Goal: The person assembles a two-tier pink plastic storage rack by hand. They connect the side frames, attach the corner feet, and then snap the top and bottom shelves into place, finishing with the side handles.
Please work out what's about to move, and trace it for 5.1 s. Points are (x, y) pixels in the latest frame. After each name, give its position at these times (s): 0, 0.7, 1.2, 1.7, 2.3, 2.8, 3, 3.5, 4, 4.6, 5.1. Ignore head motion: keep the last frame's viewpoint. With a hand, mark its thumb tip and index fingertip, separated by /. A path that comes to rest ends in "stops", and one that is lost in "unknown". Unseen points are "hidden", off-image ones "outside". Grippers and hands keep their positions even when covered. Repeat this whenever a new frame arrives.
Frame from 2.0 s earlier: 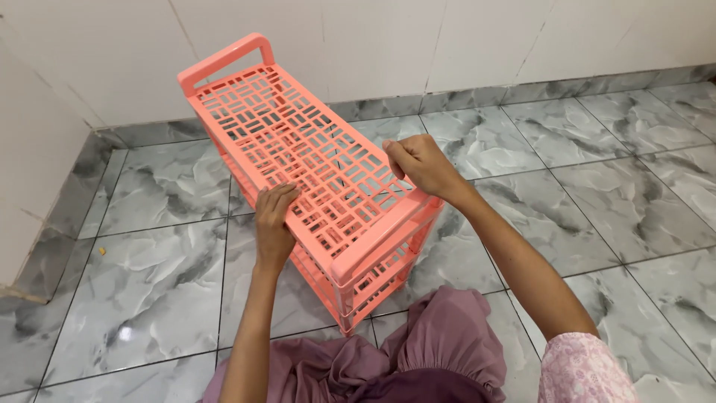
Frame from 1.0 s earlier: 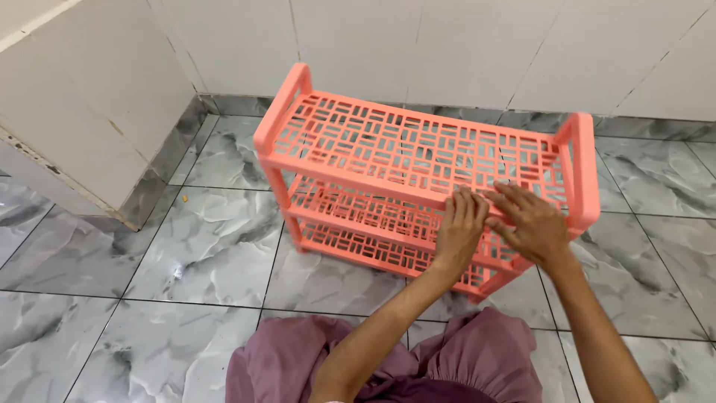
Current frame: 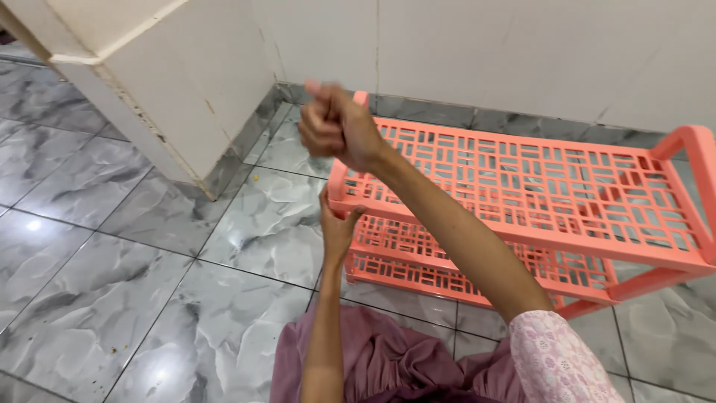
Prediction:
pink plastic storage rack: (509, 210) (500, 210) (506, 208) (503, 208) (491, 197) (496, 196) (500, 197) (507, 200) (491, 209) (482, 210) (480, 206)
left hand: (366, 206)/(337, 181) (366, 208)/(341, 183) (367, 207)/(342, 185) (356, 202)/(342, 188) (355, 200)/(344, 187) (355, 198)/(342, 186) (355, 199)/(344, 188) (350, 203)/(341, 192) stops
right hand: (318, 85)/(346, 130) (289, 137)/(316, 154) (299, 155)/(324, 172) (311, 44)/(328, 39) (399, 32)/(381, 50) (402, 60)/(401, 81) (418, 67)/(416, 87) (470, 59)/(466, 82) (545, 80)/(539, 105) (643, 85)/(641, 108) (666, 101)/(665, 124)

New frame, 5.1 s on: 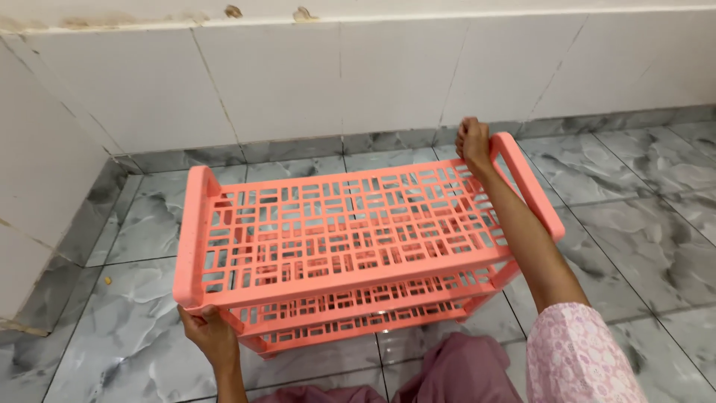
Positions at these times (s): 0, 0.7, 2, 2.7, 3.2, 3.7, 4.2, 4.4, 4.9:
pink plastic storage rack: (358, 249) (358, 253) (368, 253) (381, 249) (360, 252) (349, 255) (355, 252) (355, 254) (360, 251)
right hand: (469, 116)/(474, 134) (537, 185)/(543, 209) (408, 222)/(427, 246) (266, 239)/(293, 265) (406, 192)/(404, 216) (600, 134)/(603, 168) (553, 102)/(555, 131) (528, 95)/(536, 118) (480, 89)/(488, 112)

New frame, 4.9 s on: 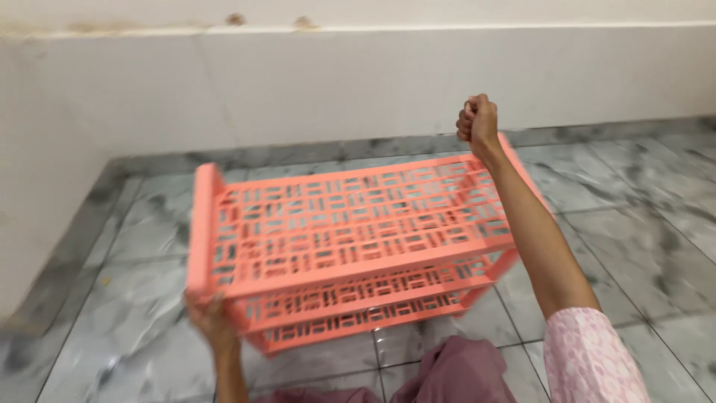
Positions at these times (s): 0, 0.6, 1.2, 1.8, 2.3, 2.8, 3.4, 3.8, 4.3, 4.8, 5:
pink plastic storage rack: (358, 246) (361, 234) (365, 232) (380, 235) (377, 235) (389, 230) stops
left hand: (219, 291)/(199, 280) (226, 279)/(207, 261) (225, 279)/(206, 261) (221, 280)/(209, 261) (226, 280)/(206, 262) (282, 260)/(282, 276) (262, 292)/(265, 303) (275, 282)/(278, 282) (271, 259)/(273, 260) stops
right hand: (470, 94)/(478, 115) (156, 99)/(185, 124) (133, 192)/(169, 206) (196, 286)/(223, 299) (298, 274)/(305, 260) (421, 252)/(426, 241) (420, 259)/(425, 251) (419, 255)/(423, 249) (419, 259)/(422, 251) (417, 257)/(423, 256) (423, 258)/(426, 257)

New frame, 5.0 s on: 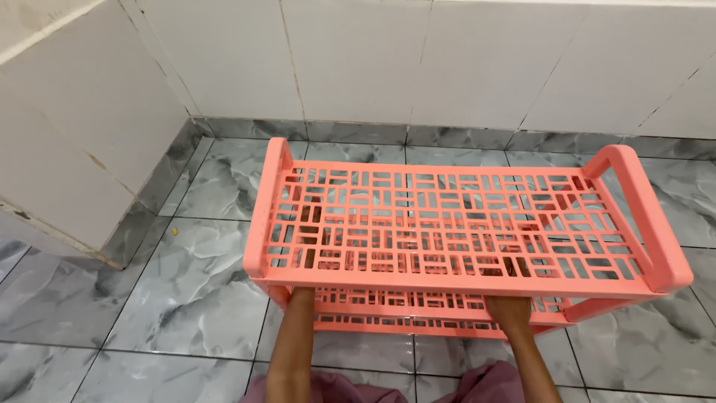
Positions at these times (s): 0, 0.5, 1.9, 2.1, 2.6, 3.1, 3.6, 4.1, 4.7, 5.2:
pink plastic storage rack: (445, 241) (449, 241) (430, 245) (420, 247) (407, 252) (415, 237) (419, 238) (413, 240) (416, 240) (421, 234)
left hand: (317, 249)/(318, 251) (318, 250)/(319, 253) (318, 255)/(319, 260) (319, 253)/(320, 259) (323, 247)/(323, 253) (324, 270)/(324, 277) (326, 266)/(325, 282) (329, 265)/(322, 286) (330, 266)/(326, 284) (324, 271)/(319, 276)
right hand: (486, 283)/(490, 283) (490, 289)/(496, 291) (484, 225)/(482, 233) (512, 223)/(509, 233) (527, 247)/(523, 259) (543, 262)/(537, 277) (523, 283)/(525, 305) (660, 304)/(646, 319) (617, 197)/(671, 175) (633, 206)/(672, 209)

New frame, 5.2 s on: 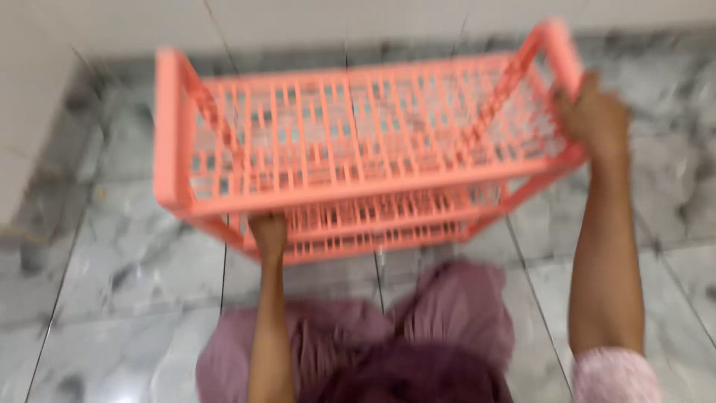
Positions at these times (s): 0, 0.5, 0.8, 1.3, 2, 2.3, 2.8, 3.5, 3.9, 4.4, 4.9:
pink plastic storage rack: (367, 151) (376, 172) (361, 177) (363, 182) (401, 162) (401, 158) (404, 159) (377, 167) (365, 158) (364, 174) (365, 196)
left hand: (279, 203)/(276, 209) (283, 212)/(279, 218) (290, 214)/(285, 219) (296, 214)/(292, 219) (300, 208)/(297, 217) (299, 207)/(296, 217) (297, 205)/(293, 206) (262, 251)/(256, 250) (247, 216)/(246, 214) (243, 218)/(243, 223) (252, 214)/(248, 226)
right hand: (553, 93)/(585, 92) (564, 65)/(583, 81) outside (491, 11)/outside (78, 15)/outside (88, 90)/(89, 24) (178, 236)/(153, 184) (470, 235)/(479, 221) (488, 201)/(490, 205) (492, 198)/(494, 204) (484, 201)/(487, 213)

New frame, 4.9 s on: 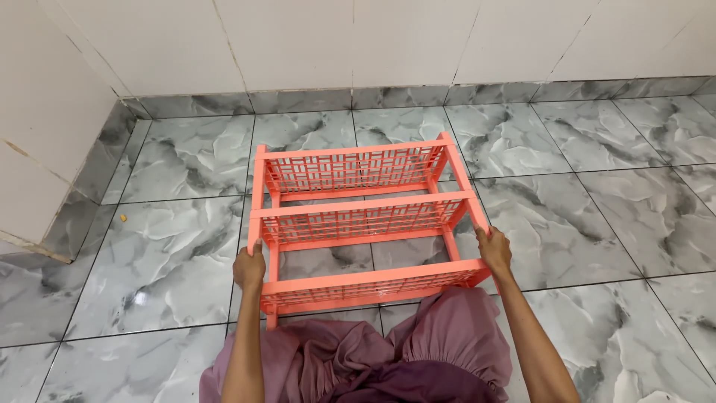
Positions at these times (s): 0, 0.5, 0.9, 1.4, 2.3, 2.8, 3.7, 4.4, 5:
pink plastic storage rack: (364, 224) (368, 219) (366, 221) (363, 220) (359, 219) (360, 221) (361, 220) (363, 199) (369, 189)
left hand: (258, 241)/(253, 253) (264, 235)/(254, 243) (250, 261)/(250, 267) (247, 265)/(248, 272) (353, 255)/(343, 270) (351, 257)/(344, 272) (307, 242)/(296, 232) (251, 231)/(254, 246) (236, 245)/(255, 250)
right hand: (476, 227)/(479, 239) (478, 216)/(477, 228) (497, 241)/(490, 241) (497, 244)/(481, 249) (378, 253)/(388, 261) (378, 256)/(389, 268) (417, 237)/(430, 222) (478, 208)/(480, 229) (487, 226)/(485, 237)

